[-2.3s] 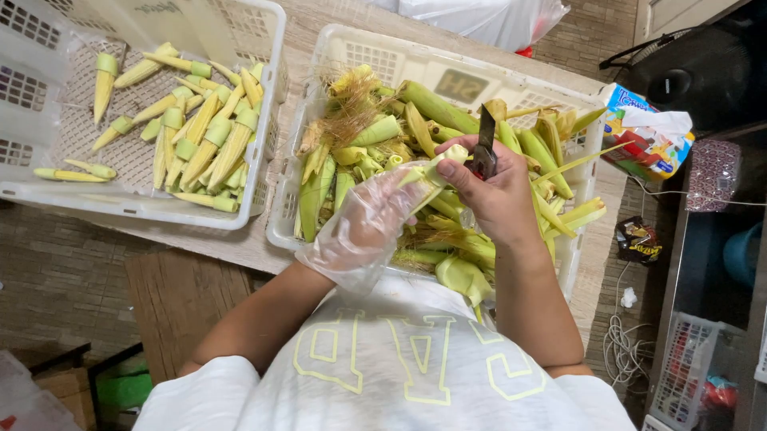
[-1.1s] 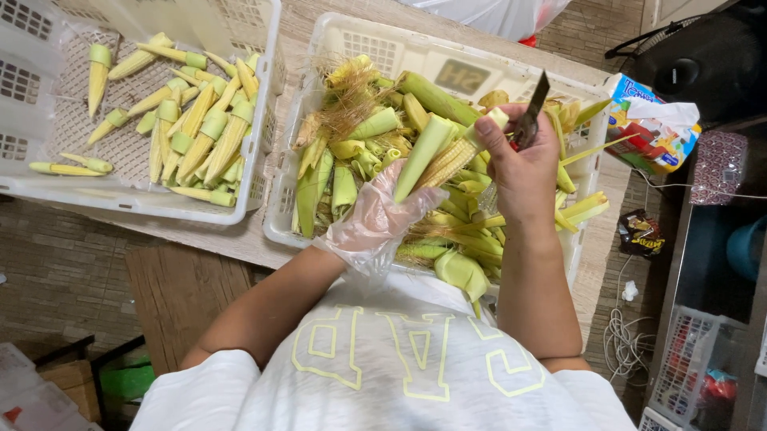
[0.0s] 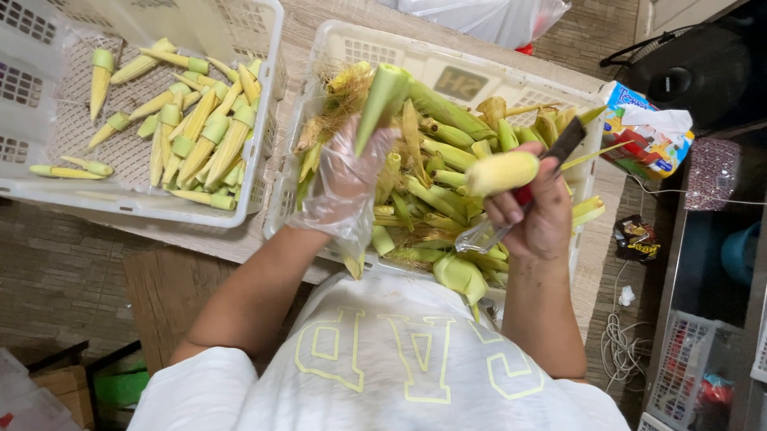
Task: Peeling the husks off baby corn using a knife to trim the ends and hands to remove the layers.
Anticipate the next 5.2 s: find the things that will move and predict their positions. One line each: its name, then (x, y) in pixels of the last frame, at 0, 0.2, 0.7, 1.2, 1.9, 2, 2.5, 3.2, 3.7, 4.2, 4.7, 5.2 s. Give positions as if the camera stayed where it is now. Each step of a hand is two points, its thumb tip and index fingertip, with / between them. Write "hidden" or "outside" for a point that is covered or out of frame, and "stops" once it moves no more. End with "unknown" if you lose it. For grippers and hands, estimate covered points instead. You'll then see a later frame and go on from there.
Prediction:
small knife with dark blade: (545, 162) (559, 171) (477, 145) (490, 157) (512, 176) (505, 175) (500, 179) (461, 196) (428, 211) (428, 200) hidden hidden
plump baby corn: (503, 172) (513, 115) (372, 102) (133, 117) stops
slender baby corn: hidden hidden hidden (473, 116) (435, 171) (430, 175) (401, 198) (393, 190) (391, 201) (398, 209) (404, 203) (402, 190)
long narrow rolled corn husk: (380, 105) (380, 64) (361, 109) stops
left hand: (384, 151)/(381, 122) (351, 97)/(348, 74) (381, 113)/(367, 96) (318, 135)/(311, 127) (450, 188)/(441, 148) (437, 198)/(419, 154) (413, 180)/(419, 161) (405, 202)/(405, 168) (410, 213)/(374, 166) (418, 203)/(390, 166) (424, 218)/(398, 172) (414, 221)/(396, 178)
right hand: (549, 163)/(518, 152) (573, 142)/(540, 153) (434, 146)/(440, 134) (481, 103)/(487, 88) (457, 178)/(473, 158) (449, 171)/(467, 163) (466, 173)/(470, 170) (517, 170)/(511, 148) (440, 221)/(425, 172) (437, 212)/(426, 181) (449, 197)/(436, 169) (501, 162)/(498, 142)

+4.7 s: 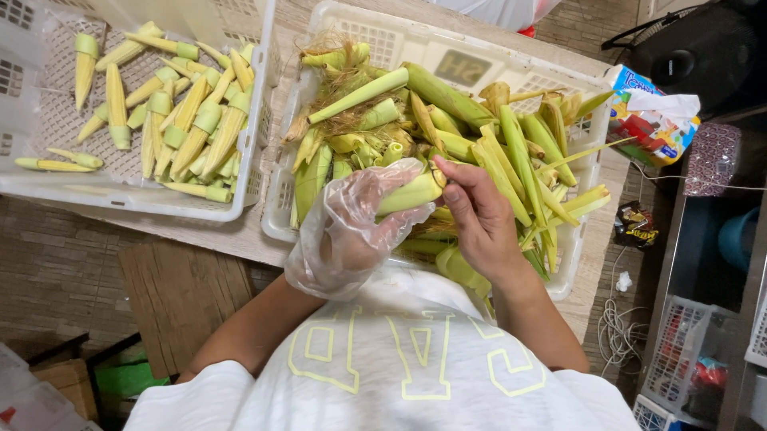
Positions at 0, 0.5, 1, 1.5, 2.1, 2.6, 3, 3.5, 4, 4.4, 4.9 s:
small knife with dark blade: hidden hidden hidden (428, 190) (431, 189) (427, 190) (444, 187) (435, 188) (455, 197) (432, 195) (458, 171)
slender baby corn: (405, 194) (403, 180) (395, 172) (404, 181) (402, 173) (401, 180) (408, 172) (402, 174) (406, 204) (398, 153) (375, 116)
left hand: (427, 209)/(399, 161) (415, 212)/(397, 168) (407, 194)/(384, 157) (416, 198)/(407, 168) (415, 202)/(396, 161) (406, 203)/(399, 166) (408, 188)/(408, 165) (410, 196)/(400, 157) (403, 195)/(435, 205) (394, 165)/(405, 138) (388, 166)/(365, 104)
right hand: (453, 187)/(439, 158) (505, 149)/(501, 129) (446, 200)/(442, 147) (442, 198)/(445, 153) (446, 196)/(447, 143) (442, 197)/(441, 148) (457, 195)/(450, 141) (452, 196)/(447, 147) (466, 197)/(469, 128) (441, 175)/(418, 144) (411, 190)/(413, 136)

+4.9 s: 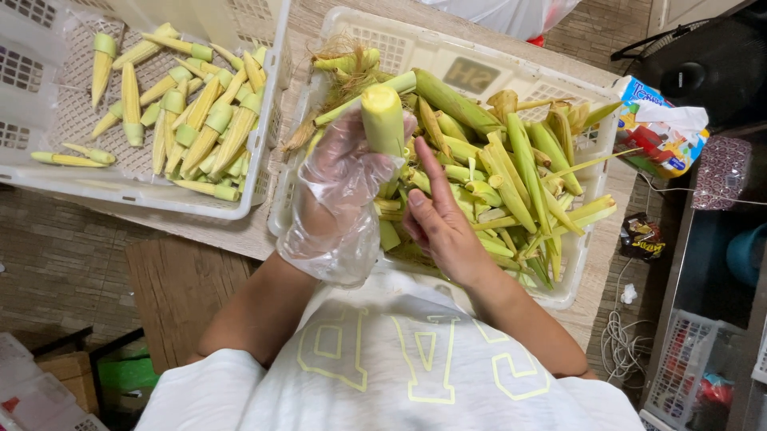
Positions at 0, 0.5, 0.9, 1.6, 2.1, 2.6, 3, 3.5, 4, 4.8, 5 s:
small knife with dark blade: (463, 178) (490, 154) (494, 160) (486, 151) (485, 160) (509, 152) (491, 160) (511, 157) (558, 162) (497, 167) (519, 165)
slender baby corn: (383, 122) (424, 169) (429, 201) (431, 179) (430, 198) (446, 178) (441, 184) (442, 181) (485, 158) (449, 133) (473, 127)
short cone-shaped rolled corn husk: hidden hidden hidden (402, 176) (391, 180) (397, 176) (406, 188) (370, 151) (367, 141) (362, 125) (362, 125)
left hand: (395, 171)/(374, 110) (425, 183)/(427, 154) (429, 185)/(437, 169) (433, 176)/(414, 170) (412, 189)/(410, 175) (398, 187)/(410, 186) (422, 196)/(414, 187) (390, 150)/(398, 156) (332, 166)/(387, 78) (443, 181)/(436, 176) (442, 197)/(426, 183)
right hand: (416, 195)/(420, 142) (458, 167)/(458, 133) (454, 173)/(448, 154) (453, 153)/(453, 143) (456, 170)/(449, 153) (479, 158)/(467, 135) (468, 164)/(456, 142) (482, 165)/(480, 136) (530, 158)/(528, 146) (477, 169)/(475, 166) (494, 161)/(496, 160)

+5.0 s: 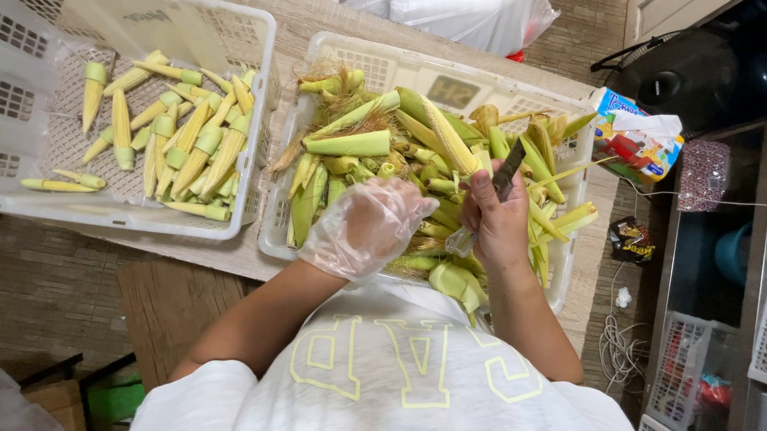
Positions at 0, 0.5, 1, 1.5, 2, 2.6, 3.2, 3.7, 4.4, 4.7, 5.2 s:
small knife with dark blade: (505, 175) (512, 177) (476, 195) (443, 102) (477, 165) (480, 168) (477, 182) (504, 161) (466, 196) (445, 216) (442, 217)
slender baby corn: (455, 141) (456, 145) (377, 194) (294, 184) (203, 173) stops
large baby corn in green husk: (431, 115) (431, 115) (431, 115) (426, 106) (437, 127) (417, 162) (423, 164) (409, 185) (396, 175) (402, 191) (406, 193)
left hand: (431, 208)/(416, 195) (441, 225)/(436, 194) (347, 199)/(332, 167) (265, 153)/(227, 147) (447, 174)/(430, 114) (441, 201)/(423, 130) (444, 218)/(421, 146) (431, 212)/(425, 160) (398, 197)/(395, 151) (417, 195)/(403, 162) (414, 206)/(407, 162)
right hand: (480, 172)/(482, 171) (481, 172)/(491, 165) (425, 201)/(441, 177) (433, 130)/(447, 117) (428, 173)/(461, 154) (437, 173)/(445, 164) (446, 170)/(448, 169) (483, 160)/(481, 160) (516, 173)/(494, 145) (464, 224)/(443, 167) (460, 228)/(445, 171)

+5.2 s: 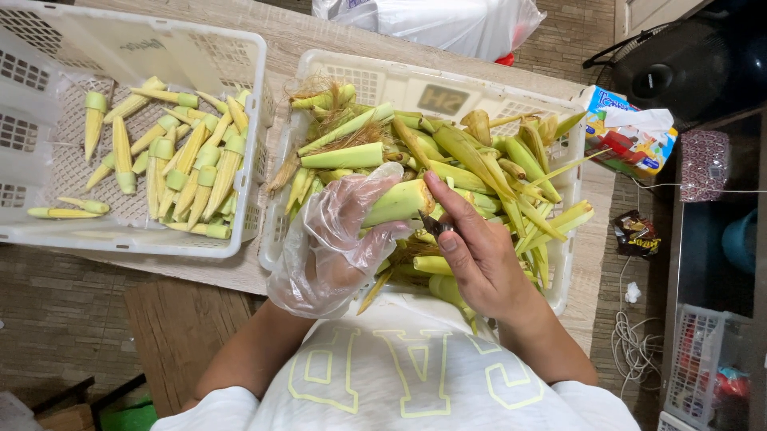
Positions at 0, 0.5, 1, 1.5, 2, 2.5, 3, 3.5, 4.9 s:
small knife with dark blade: (434, 225) (437, 219) (448, 220) (489, 159) (483, 177) (475, 197) (488, 184) (490, 181) (571, 164)
large baby corn in green husk: (394, 205) (399, 212) (411, 212) (404, 203) (398, 186) (402, 180) (423, 192) (422, 192) (364, 200)
left hand: (405, 216)/(396, 174) (415, 237)/(397, 179) (417, 237)/(414, 181) (400, 224)/(407, 188) (412, 212)/(390, 165) (407, 201)/(391, 169) (430, 223)/(424, 189) (425, 226)/(418, 182) (378, 199)/(381, 178)
right hand: (451, 235)/(434, 180) (446, 226)/(434, 179) (454, 225)/(433, 180) (495, 168)/(496, 154) (453, 213)/(449, 160) (435, 210)/(453, 168) (452, 189)/(456, 171) (442, 188)/(459, 186) (542, 155)/(556, 145)

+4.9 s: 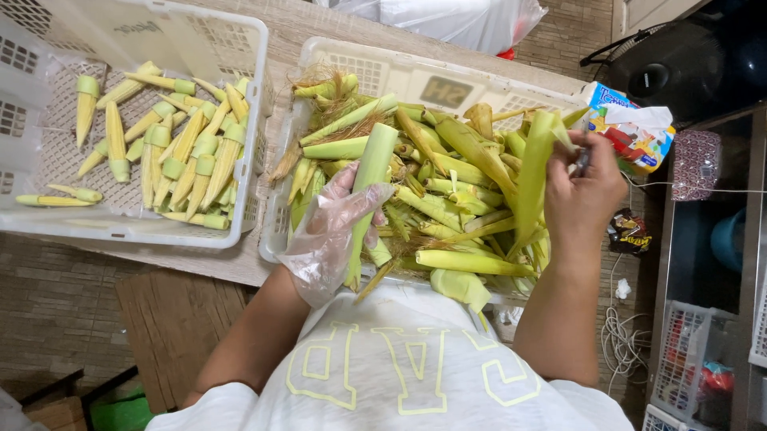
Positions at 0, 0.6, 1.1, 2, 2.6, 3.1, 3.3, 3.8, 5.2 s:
small knife with dark blade: (578, 159) (428, 200) (426, 201) (425, 191) (431, 202) (435, 194) (437, 197) (475, 195) hidden
large baby corn in green husk: (369, 192) (391, 181) (397, 187) (392, 174) (403, 204) (404, 179) (410, 185) (384, 204) (331, 109)
loose pale green husk leaf: (533, 177) (508, 207) stops
left hand: (385, 191)/(386, 170) (398, 202)/(366, 158) (396, 214)/(380, 171) (385, 223)/(398, 177) (385, 224)/(405, 183) (406, 212)/(396, 166) (407, 220)/(407, 178) (373, 179)/(411, 172) (348, 139)/(343, 81)
right hand: (549, 149)/(562, 140) (439, 207)/(441, 151) (438, 207)/(446, 153) (440, 199)/(440, 145) (445, 209)/(448, 146) (451, 201)/(452, 150) (448, 203)/(452, 143) (490, 189)/(470, 126) (431, 181)/(418, 148)

